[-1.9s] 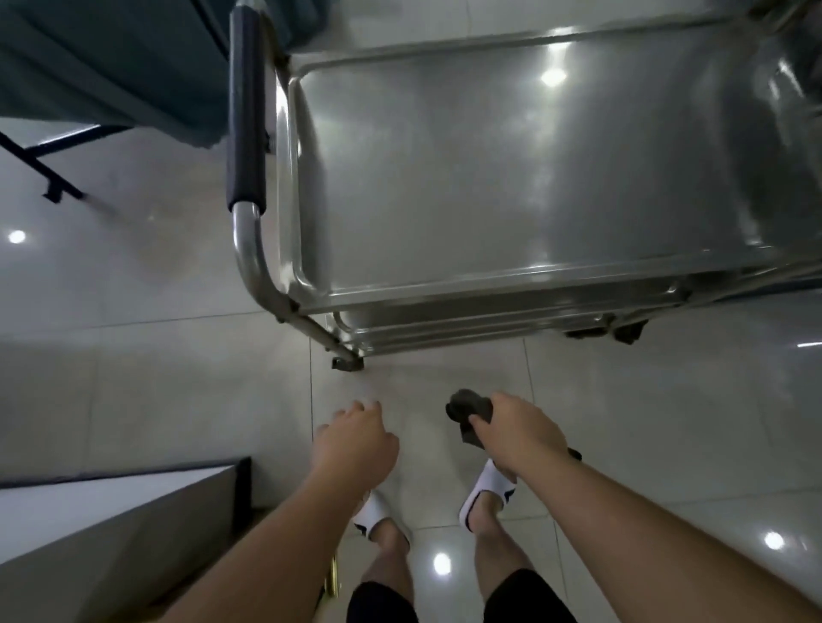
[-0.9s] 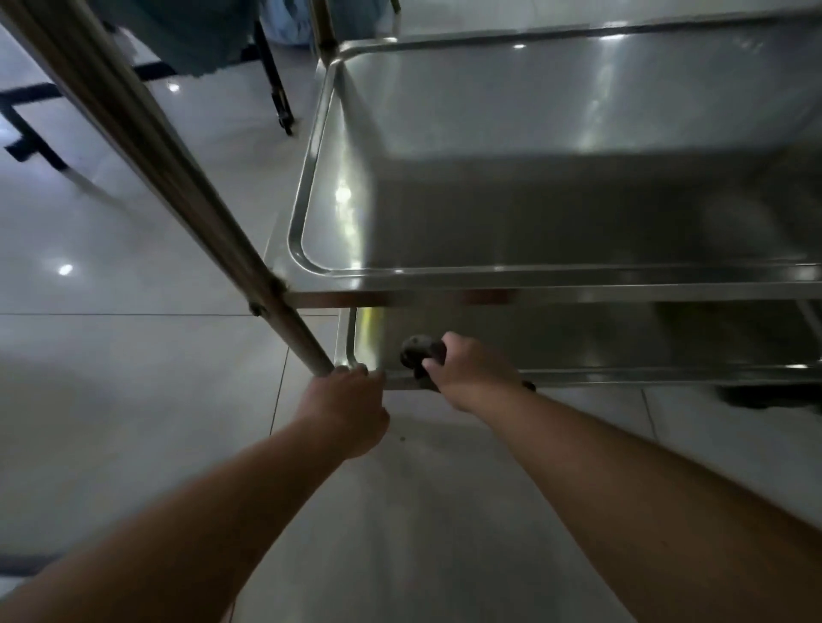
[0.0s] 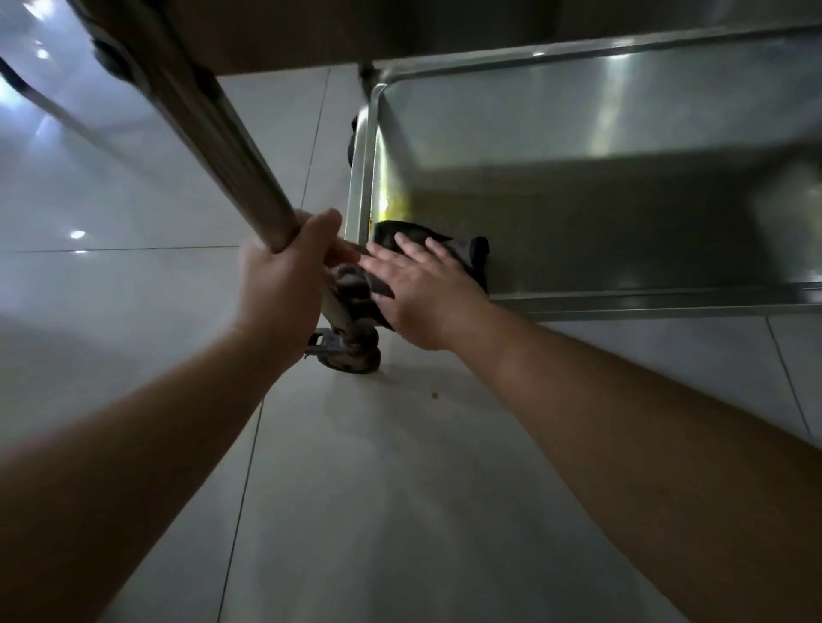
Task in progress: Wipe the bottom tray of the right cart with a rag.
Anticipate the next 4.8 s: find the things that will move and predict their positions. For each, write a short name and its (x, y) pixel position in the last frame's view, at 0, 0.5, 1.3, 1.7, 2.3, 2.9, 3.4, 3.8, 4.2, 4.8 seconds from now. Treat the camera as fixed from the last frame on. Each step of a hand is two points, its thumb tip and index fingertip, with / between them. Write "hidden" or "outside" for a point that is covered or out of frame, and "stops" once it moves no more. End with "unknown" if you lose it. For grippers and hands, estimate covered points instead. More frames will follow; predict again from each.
dark gray rag: (411, 263) (632, 187) (533, 141) (407, 261) (385, 180) (439, 186) (427, 271) (567, 259) (634, 254) outside
left hand: (337, 218)/(339, 241) (331, 241)/(327, 261) (329, 236)/(325, 256) (332, 240)/(321, 259) (327, 242)/(316, 266) (328, 235)/(319, 258) (328, 237)/(330, 253) (345, 314)/(331, 306) (520, 304)/(517, 290) (635, 259)/(615, 231)
right hand: (372, 289)/(358, 249) (590, 187)/(611, 169) (495, 145)/(510, 122) (388, 284)/(364, 250) (343, 193)/(340, 165) (414, 203)/(412, 172) (414, 292)/(390, 256) (554, 280)/(526, 244) (620, 277)/(591, 239) (811, 248)/(808, 209)

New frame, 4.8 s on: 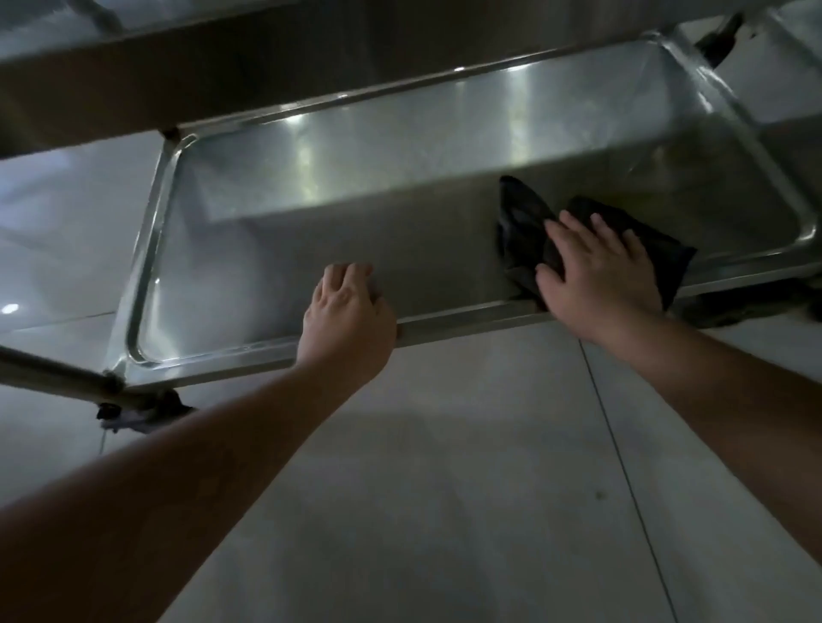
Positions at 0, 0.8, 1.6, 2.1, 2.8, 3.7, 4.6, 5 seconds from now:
dark gray rag: (581, 249) (661, 223) (570, 183) (745, 163) (704, 197) (708, 204) (495, 157) (333, 273)
left hand: (379, 296)/(372, 269) (448, 288)/(415, 254) (444, 294)/(419, 253) (445, 298)/(417, 258) (443, 298)/(416, 259) (271, 307)/(245, 274) (263, 311)/(236, 275) (258, 317)/(239, 280)
right hand: (540, 262)/(545, 223) (606, 238)/(623, 198) (530, 209)/(534, 167) (705, 171)/(728, 142) (655, 215)/(660, 179) (690, 223)/(720, 204) (458, 168)/(482, 144) (308, 298)/(304, 259)

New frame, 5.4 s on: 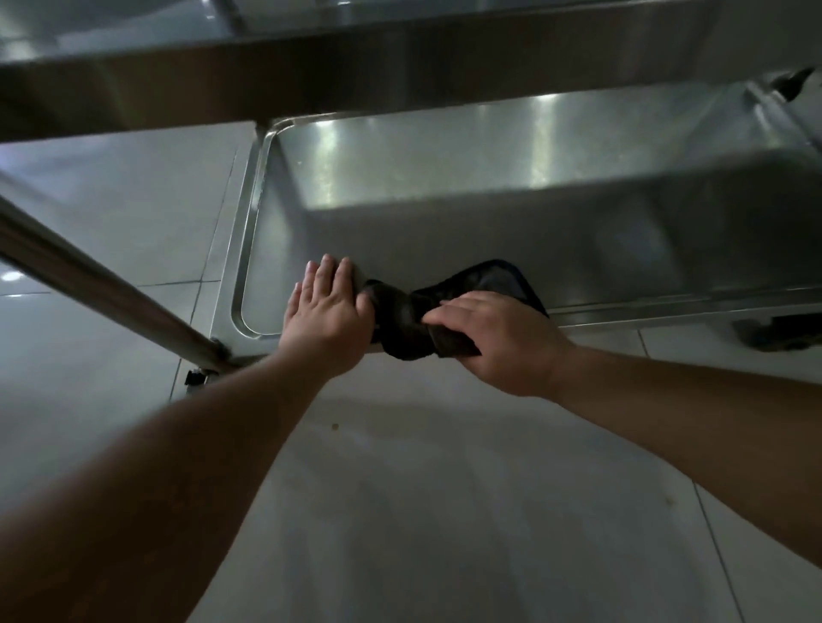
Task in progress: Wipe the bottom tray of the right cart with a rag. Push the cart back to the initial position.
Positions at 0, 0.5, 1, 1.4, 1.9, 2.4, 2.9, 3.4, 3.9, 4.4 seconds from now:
dark gray rag: (452, 311) (536, 443) hidden hidden hidden hidden hidden hidden hidden hidden
left hand: (362, 289)/(348, 261) (387, 415)/(373, 355) unknown
right hand: (447, 350)/(425, 324) (556, 458)/(530, 451) unknown

